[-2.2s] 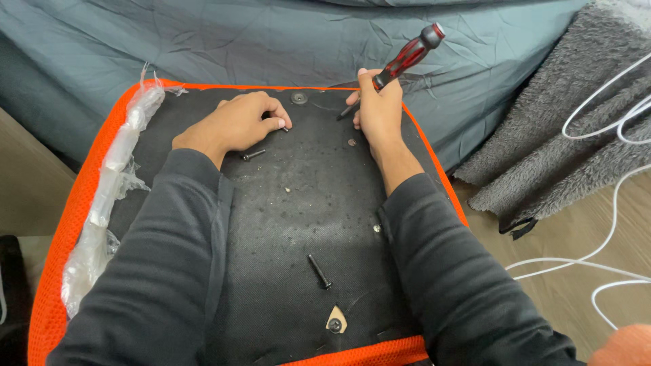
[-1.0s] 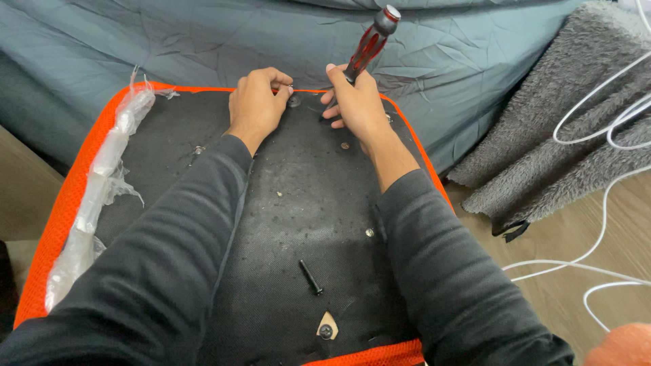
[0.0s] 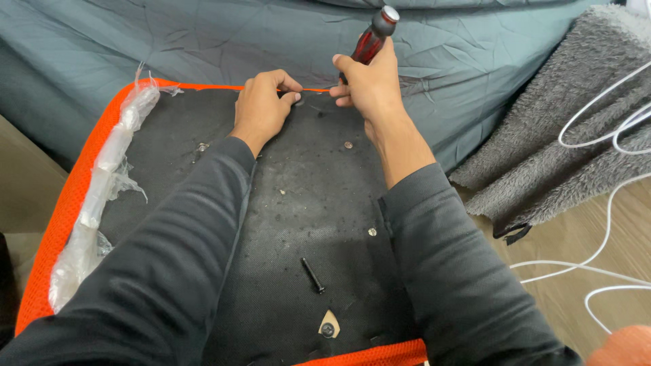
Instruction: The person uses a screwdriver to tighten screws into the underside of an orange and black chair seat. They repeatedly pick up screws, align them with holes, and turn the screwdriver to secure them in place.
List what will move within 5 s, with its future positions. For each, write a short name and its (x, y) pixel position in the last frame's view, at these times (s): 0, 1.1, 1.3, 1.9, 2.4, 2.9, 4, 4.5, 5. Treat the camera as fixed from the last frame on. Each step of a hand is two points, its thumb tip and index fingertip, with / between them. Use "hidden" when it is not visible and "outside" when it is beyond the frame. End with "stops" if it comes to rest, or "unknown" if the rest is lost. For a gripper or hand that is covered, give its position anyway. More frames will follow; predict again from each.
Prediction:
red and black screwdriver: (357, 61) (352, 65) (357, 67) (355, 60) (345, 55) (341, 57) (339, 47) (336, 39) (333, 41)
left hand: (297, 95)/(296, 90) (297, 92)/(292, 84) (299, 90)/(292, 83) (291, 89)/(290, 77) (292, 85)/(291, 78) (294, 88)/(291, 80) (297, 91)/(292, 81) (299, 100)/(290, 83) (298, 100)/(294, 79)
right hand: (338, 57)/(361, 42) (335, 67)/(362, 37) (344, 59)/(366, 33) (347, 66)/(358, 35) (343, 52)/(360, 21) (337, 44)/(353, 18) (332, 41)/outside (344, 35)/outside (344, 38)/outside

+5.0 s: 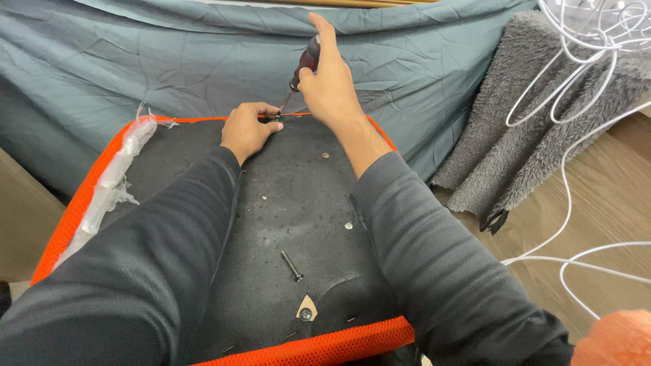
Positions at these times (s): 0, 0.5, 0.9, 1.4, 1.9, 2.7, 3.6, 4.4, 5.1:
red and black screwdriver: (300, 75) (296, 73) (293, 72) (289, 64) (290, 62) (292, 67) (289, 70) stops
right hand: (308, 72)/(315, 16) (294, 69)/(303, 8) (291, 64)/(298, 2) (286, 60)/outside (293, 68)/outside (290, 61)/outside (283, 63)/(293, 9) (290, 66)/(299, 15) (288, 67)/(295, 9)

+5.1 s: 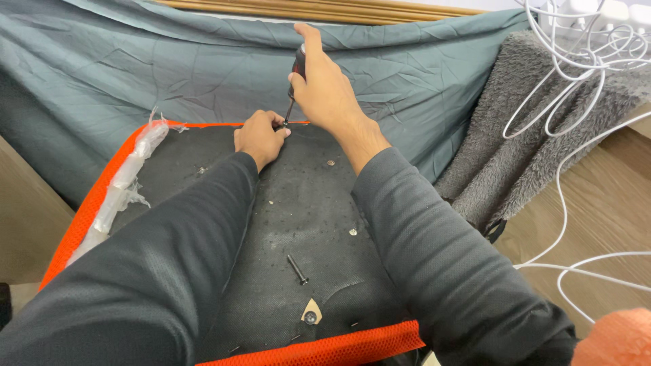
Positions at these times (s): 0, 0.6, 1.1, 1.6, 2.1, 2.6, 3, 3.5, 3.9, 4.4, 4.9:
right hand: (294, 79)/(302, 25) (289, 79)/(292, 28) (289, 72)/(299, 20) (296, 64)/(304, 15) (294, 65)/(306, 16) (302, 68)/(317, 19) (301, 67)/(314, 16) (305, 67)/(318, 17) (302, 67)/(313, 13) (294, 68)/(309, 16) (295, 72)/(310, 25)

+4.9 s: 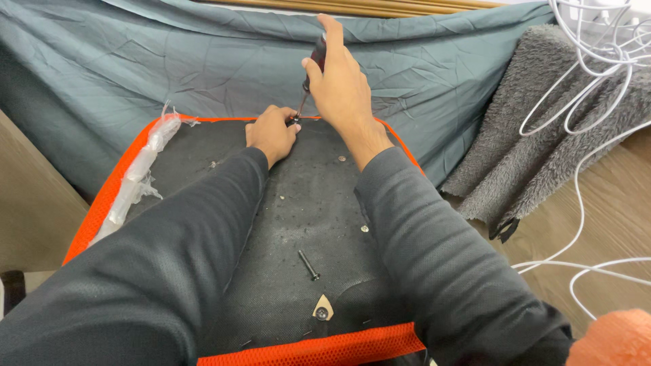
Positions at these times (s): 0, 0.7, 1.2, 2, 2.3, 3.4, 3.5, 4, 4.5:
red and black screwdriver: (311, 73) (314, 76) (314, 74) (310, 61) (305, 61) (303, 59) (298, 61) stops
left hand: (297, 128)/(295, 116) (298, 128)/(296, 116) (297, 130)/(290, 117) (294, 135)/(294, 128) (294, 137)/(294, 125) (292, 142)/(295, 128) (292, 142)/(295, 130) (296, 141)/(296, 128) (304, 146)/(298, 126)
right hand: (308, 65)/(324, 17) (316, 70)/(331, 9) (317, 63)/(334, 7) (306, 46)/(320, 5) (300, 44)/(309, 7) (296, 51)/outside (301, 51)/outside (295, 51)/(304, 13) (297, 51)/(309, 14)

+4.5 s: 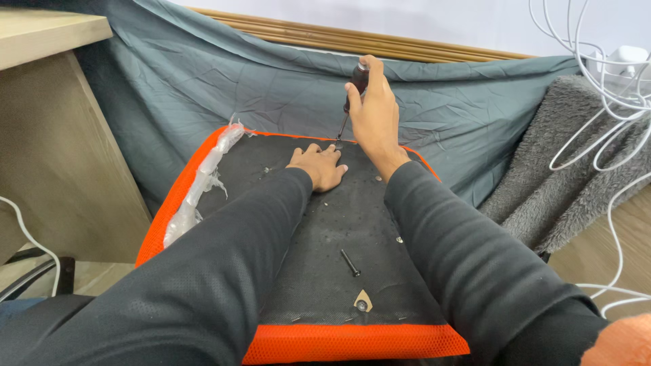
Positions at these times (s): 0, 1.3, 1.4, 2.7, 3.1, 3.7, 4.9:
left hand: (343, 168)/(338, 151) (358, 187)/(340, 163) (357, 190)/(339, 163) (358, 181)/(337, 155) stops
right hand: (351, 88)/(365, 61) (340, 97)/(352, 75) (343, 95)/(355, 74) (359, 72)/(375, 50) (353, 78)/(368, 56) (353, 78)/(368, 57) (345, 78)/(353, 49)

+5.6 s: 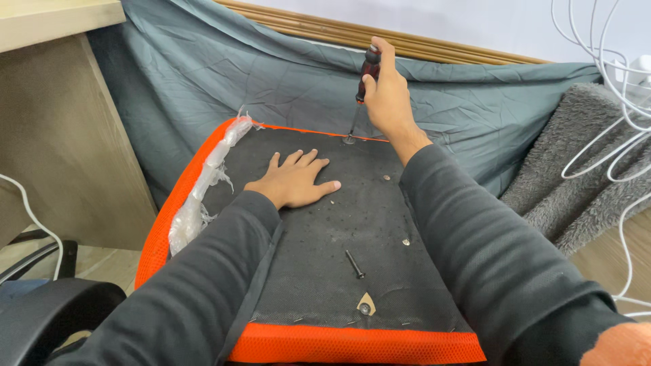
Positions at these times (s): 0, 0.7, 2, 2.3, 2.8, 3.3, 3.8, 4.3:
red and black screwdriver: (362, 93) (366, 91) (365, 91) (368, 93) (376, 94) (376, 94) (374, 92) (367, 92)
left hand: (336, 187)/(324, 161) (369, 174)/(350, 146) stops
right hand: (367, 77)/(377, 39) (370, 76)/(382, 41) (366, 76)/(378, 48) (371, 72)/(385, 48) (383, 77)/(399, 54) (382, 69)/(398, 53) (381, 75)/(394, 50) (371, 70)/(385, 53)

